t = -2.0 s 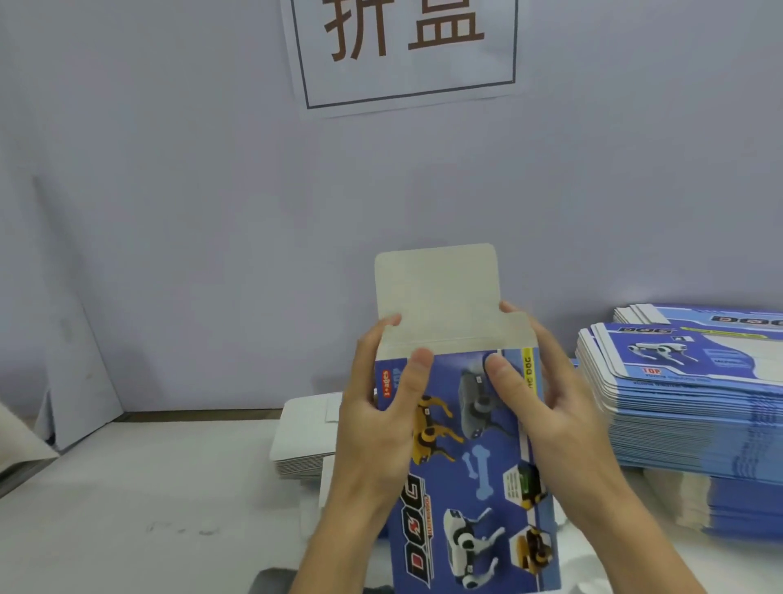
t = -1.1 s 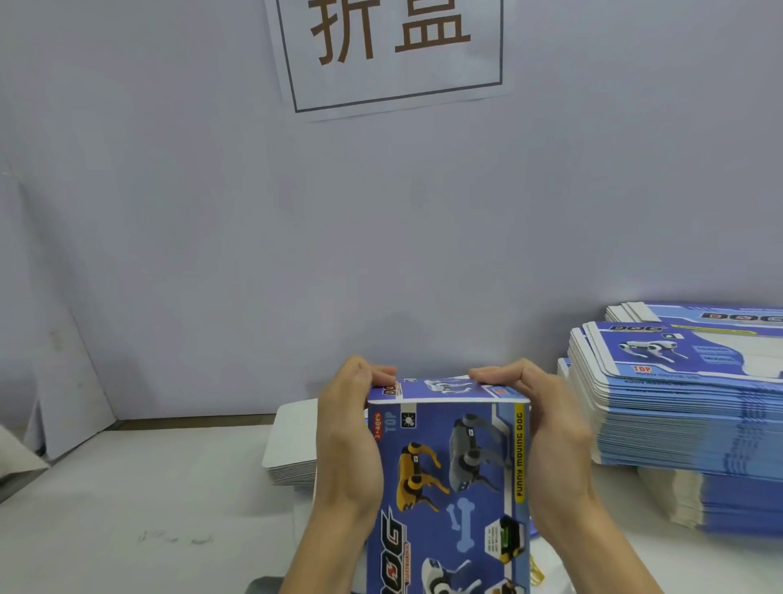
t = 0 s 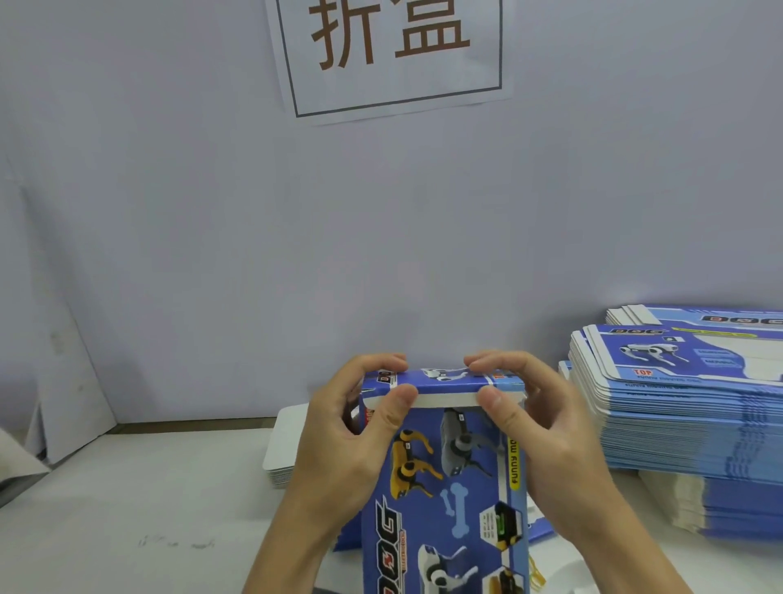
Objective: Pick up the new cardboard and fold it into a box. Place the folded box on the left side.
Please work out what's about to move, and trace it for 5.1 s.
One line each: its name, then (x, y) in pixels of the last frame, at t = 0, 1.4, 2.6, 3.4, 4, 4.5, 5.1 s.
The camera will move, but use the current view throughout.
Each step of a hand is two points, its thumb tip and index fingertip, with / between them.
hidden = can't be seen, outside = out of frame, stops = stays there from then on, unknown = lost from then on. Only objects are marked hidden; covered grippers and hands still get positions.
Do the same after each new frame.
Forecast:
blue robot dog toy box: (447, 484) (6, 429) stops
blue robot dog toy box: hidden (413, 395) (435, 409) (451, 394) (467, 428) (445, 437) (455, 469)
left hand: (405, 387)/(405, 358) (405, 411)/(409, 412) (363, 357)/(392, 347) (367, 313)/(342, 286) (439, 365)/(379, 274) (417, 344)/(388, 286) (374, 352)/(360, 289)
right hand: (486, 386)/(474, 368) (527, 373)/(535, 358) (513, 325)/(496, 294) (508, 357)/(519, 292) (535, 335)/(544, 272) (496, 346)/(495, 273) (514, 344)/(499, 288)

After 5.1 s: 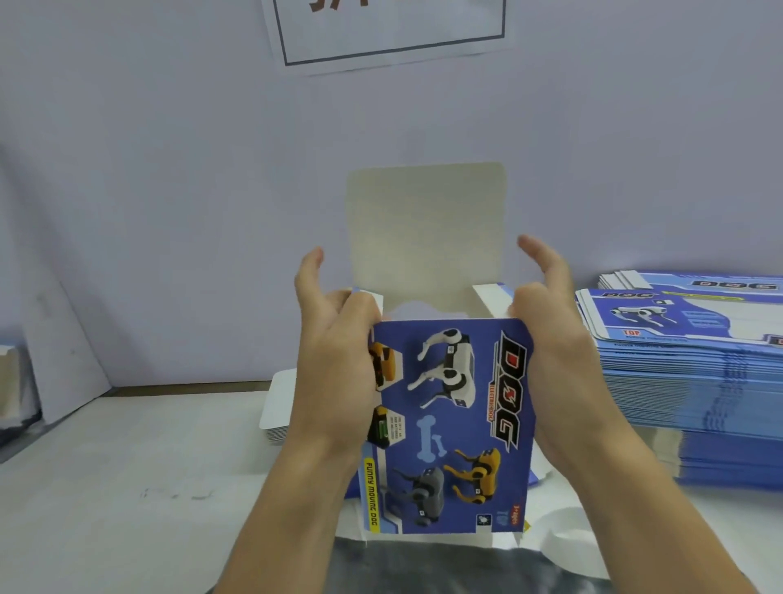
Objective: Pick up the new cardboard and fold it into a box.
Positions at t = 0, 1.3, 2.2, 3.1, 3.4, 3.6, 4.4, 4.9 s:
blue robot dog toy box: (448, 416) (461, 407) (434, 404) (435, 408) (439, 409) (440, 408) (454, 411) (446, 413)
left hand: (369, 304)/(355, 242) (379, 257)/(392, 282) (326, 252)/(361, 288) (394, 263)/(386, 279) (383, 295)/(394, 288) (389, 285)/(397, 277) (405, 300)/(416, 284) (382, 281)/(414, 283)
right hand: (509, 296)/(496, 240) (515, 269)/(482, 287) (471, 297)/(463, 246) (497, 285)/(460, 284) (482, 282)/(468, 281) (491, 284)/(470, 278) (491, 304)/(483, 295) (488, 311)/(475, 303)

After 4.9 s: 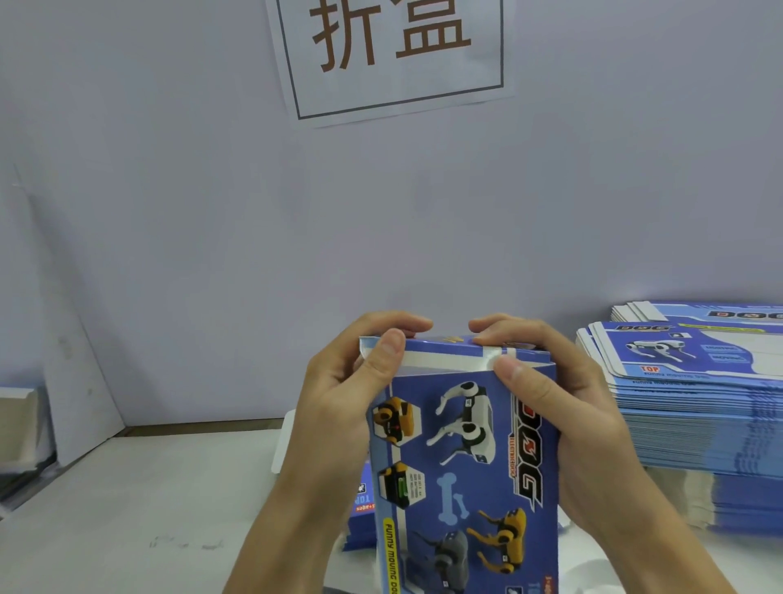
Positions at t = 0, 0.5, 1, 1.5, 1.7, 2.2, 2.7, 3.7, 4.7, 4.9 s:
blue robot dog toy box: (462, 468) (479, 473) (471, 471) (317, 318) (492, 313) (442, 469) (469, 484) (465, 490) (488, 493) (353, 329)
left hand: (394, 332)/(426, 331) (436, 372)/(441, 348) (432, 375)/(437, 351) (238, 342)/(249, 354) (444, 375)/(419, 362) (387, 341)/(375, 306) (422, 379)/(434, 383) (408, 384)/(409, 366) (470, 507)/(464, 433) (342, 342)/(347, 330)
right hand: (501, 360)/(487, 351) (530, 357)/(507, 352) (534, 353)/(497, 358) (438, 359)/(430, 418) (504, 325)/(504, 325) (461, 418)/(471, 316) (522, 362)/(473, 361) (506, 389)/(478, 367) (617, 333)/(541, 321) (614, 345)/(560, 324)

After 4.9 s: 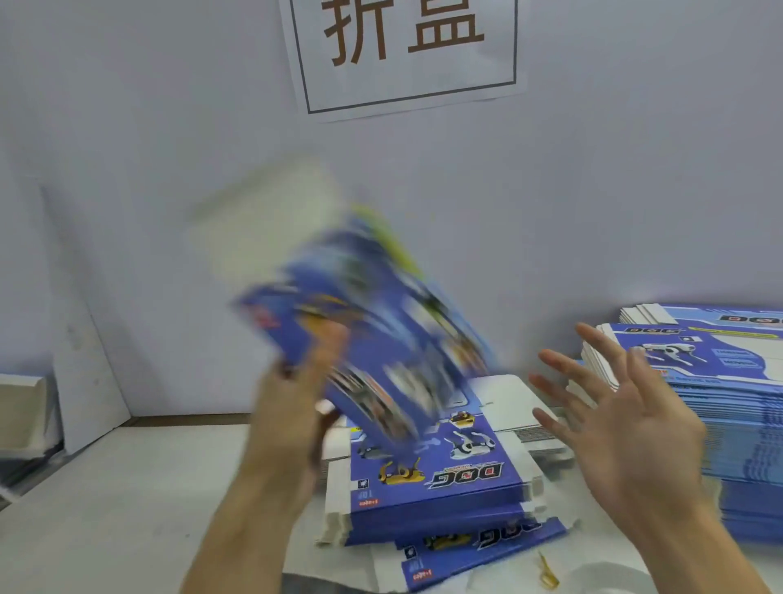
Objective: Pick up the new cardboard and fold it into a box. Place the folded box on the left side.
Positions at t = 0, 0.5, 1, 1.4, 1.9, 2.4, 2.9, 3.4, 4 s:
blue robot dog toy box: (426, 447) (426, 447) (424, 439) (459, 332) (452, 353) (455, 371) (464, 360) (514, 402) (484, 434)
left hand: (350, 337)/(355, 325) (443, 498)/(423, 433) (431, 478)/(424, 443) (455, 359)/(461, 344) (358, 323)/(367, 316) (347, 361)/(372, 331) (366, 298)/(354, 264) (487, 369)/(464, 337) (476, 332)/(399, 259)
right hand: (624, 347)/(569, 325) (507, 397)/(490, 386) (521, 396)/(504, 383) (484, 352)/(466, 334) (537, 356)/(534, 292) (565, 366)/(516, 306) (516, 337)/(490, 309) (565, 308)/(607, 225) (509, 357)/(550, 234)

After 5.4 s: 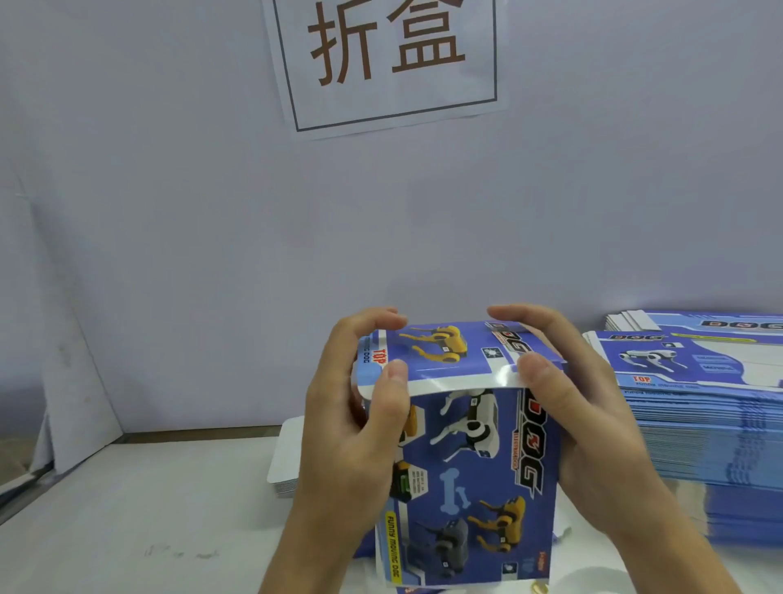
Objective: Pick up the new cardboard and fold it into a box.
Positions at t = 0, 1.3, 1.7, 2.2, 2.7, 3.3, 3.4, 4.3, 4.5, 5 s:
blue robot dog toy box: (465, 451) (453, 459) (457, 457) (455, 458) (456, 468) (461, 474) (462, 472) (489, 354) (422, 472) (454, 488)
left hand: (405, 361)/(413, 327) (342, 327)/(372, 335) (355, 324)/(379, 333) (371, 335)/(387, 326) (376, 357)/(408, 352) (427, 388)/(432, 363) (428, 388)/(431, 365) (424, 362)/(373, 350) (363, 345)/(335, 316) (403, 385)/(388, 351)
right hand: (517, 367)/(493, 323) (480, 345)/(467, 328) (512, 333)/(472, 324) (511, 332)/(472, 321) (520, 362)/(493, 361) (513, 370)/(499, 373) (520, 368)/(501, 371) (503, 353)/(567, 302) (451, 469)/(468, 340) (470, 393)/(461, 354)

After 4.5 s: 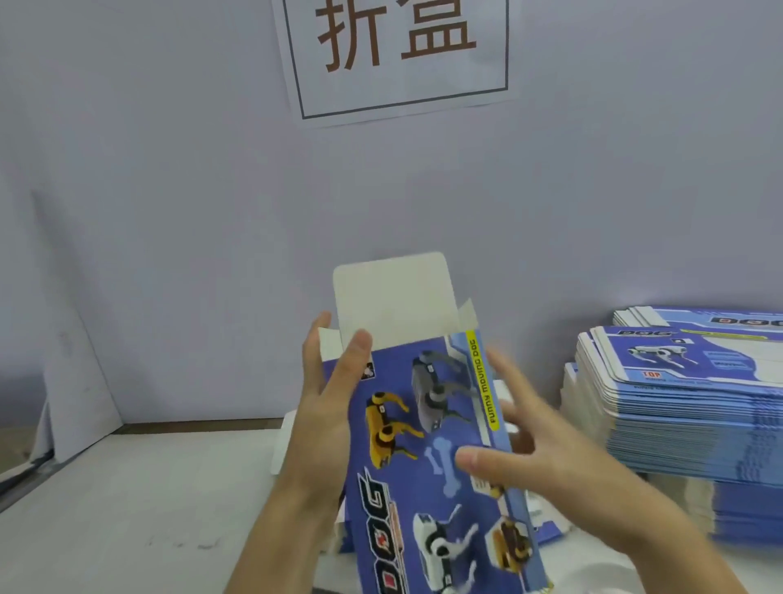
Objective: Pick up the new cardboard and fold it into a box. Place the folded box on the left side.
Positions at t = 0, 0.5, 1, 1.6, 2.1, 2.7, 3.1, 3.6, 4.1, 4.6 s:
blue robot dog toy box: (431, 463) (463, 481) (471, 501) (471, 486) (469, 486) (477, 478) (184, 283) (52, 422) (80, 478) (80, 478)
blue robot dog toy box: (422, 450) (422, 450) (422, 450) (422, 450) (422, 450) (422, 450) (422, 450) (422, 450) (399, 367) (477, 408)
left hand: (372, 333)/(342, 305) (412, 375)/(395, 341) (399, 385)/(391, 341) (426, 382)/(411, 360) (418, 396)/(425, 375) (463, 455)/(424, 369) (235, 329)/(251, 322) (445, 499)/(437, 444) (404, 375)/(408, 365) (398, 338)/(376, 315)
right hand: (462, 460)/(478, 331) (480, 384)/(471, 345) (498, 384)/(503, 340) (518, 384)/(486, 371) (503, 391)/(479, 381) (549, 358)/(516, 339) (578, 351)/(547, 323) (504, 398)/(494, 383) (498, 360)/(489, 361) (560, 370)/(541, 337)

